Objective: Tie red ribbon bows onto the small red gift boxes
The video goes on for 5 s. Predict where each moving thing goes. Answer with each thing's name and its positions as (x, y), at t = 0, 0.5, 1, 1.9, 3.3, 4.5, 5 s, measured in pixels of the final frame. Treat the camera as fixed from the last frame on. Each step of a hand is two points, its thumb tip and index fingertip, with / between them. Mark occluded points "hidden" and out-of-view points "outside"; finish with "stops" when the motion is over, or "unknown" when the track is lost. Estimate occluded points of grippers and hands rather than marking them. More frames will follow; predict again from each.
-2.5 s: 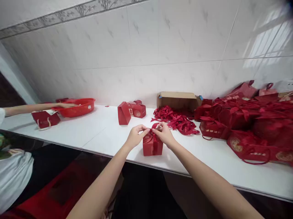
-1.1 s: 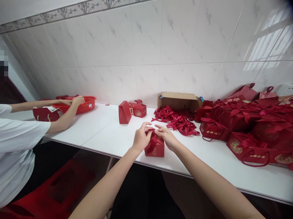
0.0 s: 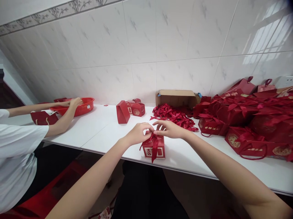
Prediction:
red ribbon bow: (153, 135) (153, 135) (154, 135) (154, 133) (156, 133) (159, 135) (159, 135)
left hand: (151, 133)/(155, 135) (149, 130)/(152, 132) (152, 130)/(153, 132) (158, 132)/(154, 135) (159, 136)/(155, 135) (161, 137)/(156, 137) (162, 137)/(158, 138)
right hand: (155, 133)/(154, 126) (158, 137)/(149, 135) (160, 137)/(152, 141) (160, 136)/(154, 140) (162, 136)/(164, 138) (165, 130)/(168, 135) (163, 129)/(168, 135)

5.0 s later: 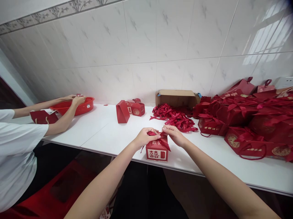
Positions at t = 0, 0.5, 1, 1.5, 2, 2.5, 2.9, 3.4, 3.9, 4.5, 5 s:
red gift box with double-happiness label: (157, 149) (159, 150) (160, 151) (157, 151) (159, 147) (291, 80) (276, 98) stops
red ribbon bow: (159, 134) (158, 134) (160, 136) (158, 136) (159, 137) outside outside (283, 83) stops
long red satin ribbon: hidden hidden hidden hidden hidden hidden hidden hidden (176, 129) (163, 143) (163, 144)
left hand: (161, 137)/(158, 138) (163, 138)/(157, 137) (163, 137)/(157, 138) (163, 138)/(158, 139) (147, 139)/(146, 135) (147, 138)/(144, 129) (147, 140)/(147, 137) (146, 142)/(148, 138) (147, 141)/(147, 135) (160, 146)/(160, 146) (156, 143)/(154, 141)
right hand: (163, 129)/(168, 134) (159, 135)/(168, 137) (163, 129)/(168, 135) (163, 131)/(170, 137) (170, 156)/(165, 133) (277, 83)/outside (237, 96)/(270, 76) (173, 130)/(169, 125) (174, 130)/(170, 130) (166, 146)/(163, 143) (168, 145)/(168, 145)

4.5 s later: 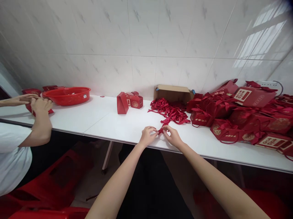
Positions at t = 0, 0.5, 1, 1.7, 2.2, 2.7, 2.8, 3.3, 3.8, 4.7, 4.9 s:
red gift box with gold rope handle: (39, 108) (39, 108) (39, 108) (39, 108) (39, 108) (113, 119) (114, 119) (151, 138) (153, 138) stops
long red satin ribbon: (161, 130) (161, 130) (159, 129) (168, 123) (180, 134) (181, 135) (181, 134) (171, 117) (173, 120) (172, 124) (172, 124)
left hand: (158, 132)/(158, 132) (155, 129)/(153, 128) (148, 126)/(145, 124) (140, 123)/(138, 124) (147, 121)/(147, 118) (121, 111)/(111, 108) (121, 111)/(112, 109) (149, 121)/(151, 111) (157, 123)/(160, 120) (158, 120)/(160, 118) (158, 120)/(160, 117)
right hand: (163, 131)/(161, 129) (165, 131)/(164, 131) (173, 131)/(170, 128) (202, 127)/(198, 122) (201, 133)/(202, 129) (204, 134)/(204, 136) (202, 132)/(202, 132) (165, 96)/(169, 106) (172, 114)/(180, 115) (169, 116)/(176, 115) (168, 116)/(175, 115)

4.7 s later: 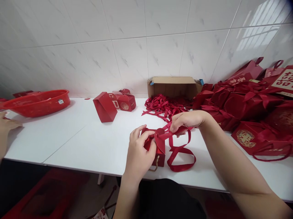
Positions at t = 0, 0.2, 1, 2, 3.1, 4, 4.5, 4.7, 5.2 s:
red gift box with gold rope handle: (154, 149) (154, 149) (155, 149) (155, 149) (154, 150) (163, 152) (163, 150) (163, 150) (158, 157)
long red satin ribbon: (179, 150) (179, 150) (178, 150) (178, 150) (188, 122) (171, 144) (156, 135) (160, 136) (167, 150)
left hand: (153, 139)/(156, 134) (153, 139)/(156, 134) (152, 138)/(157, 135) (153, 136)/(155, 136) (134, 133)/(135, 129) (140, 134)/(144, 135) (121, 143)/(121, 145) (111, 144)/(108, 135) (141, 140)/(142, 148)
right hand: (172, 133)/(184, 131) (171, 132)/(183, 130) (167, 129)/(181, 127) (167, 134)/(173, 136) (221, 72)/(227, 90) (147, 133)/(153, 138) unknown

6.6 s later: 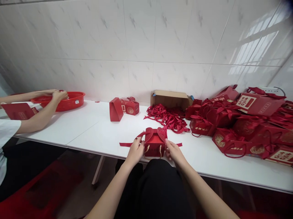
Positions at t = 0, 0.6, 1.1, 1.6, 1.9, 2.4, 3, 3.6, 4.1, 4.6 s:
long red satin ribbon: (158, 131) (158, 131) (157, 130) (159, 129) (160, 129) (161, 129) (161, 127) (159, 105) (153, 111) (152, 112)
left hand: (144, 141)/(146, 135) (128, 131)/(132, 128) (126, 121)/(130, 118) (142, 98)/(143, 98) (147, 92)/(148, 92) (151, 87)/(154, 86) (151, 87)/(154, 85) (161, 97)/(149, 82) (154, 106)/(154, 96) (152, 105)/(153, 99)
right hand: (166, 138)/(164, 145) (173, 136)/(176, 135) (179, 126)/(181, 126) (179, 106)/(177, 109) (179, 94)/(175, 99) (176, 87)/(170, 92) (179, 81)/(173, 89) (159, 97)/(160, 100) (164, 106)/(154, 104) (165, 110)/(156, 105)

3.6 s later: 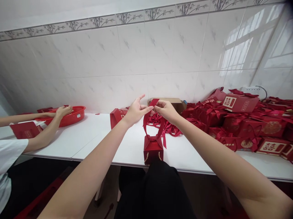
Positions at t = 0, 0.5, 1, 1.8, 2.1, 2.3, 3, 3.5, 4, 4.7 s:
long red satin ribbon: (153, 113) (149, 118) (149, 119) (159, 140) (155, 138) (154, 139) (154, 139) (153, 140) (152, 141) (158, 137)
left hand: (154, 107)/(144, 94) (149, 114)/(149, 105) (148, 113)/(148, 108) (125, 148)/(127, 146) (146, 139)/(144, 138) (149, 141)/(145, 139) (149, 141)/(147, 142) (152, 142)/(152, 140) (149, 144)/(138, 146) (156, 139)/(153, 132)
right hand: (153, 106)/(153, 109) (157, 113)/(149, 112) (159, 116)/(152, 112) (187, 140)/(186, 141) (165, 137)/(161, 134) (159, 140)/(155, 136) (160, 136)/(160, 137) (154, 144)/(161, 141) (159, 138)/(165, 143) (161, 132)/(164, 137)

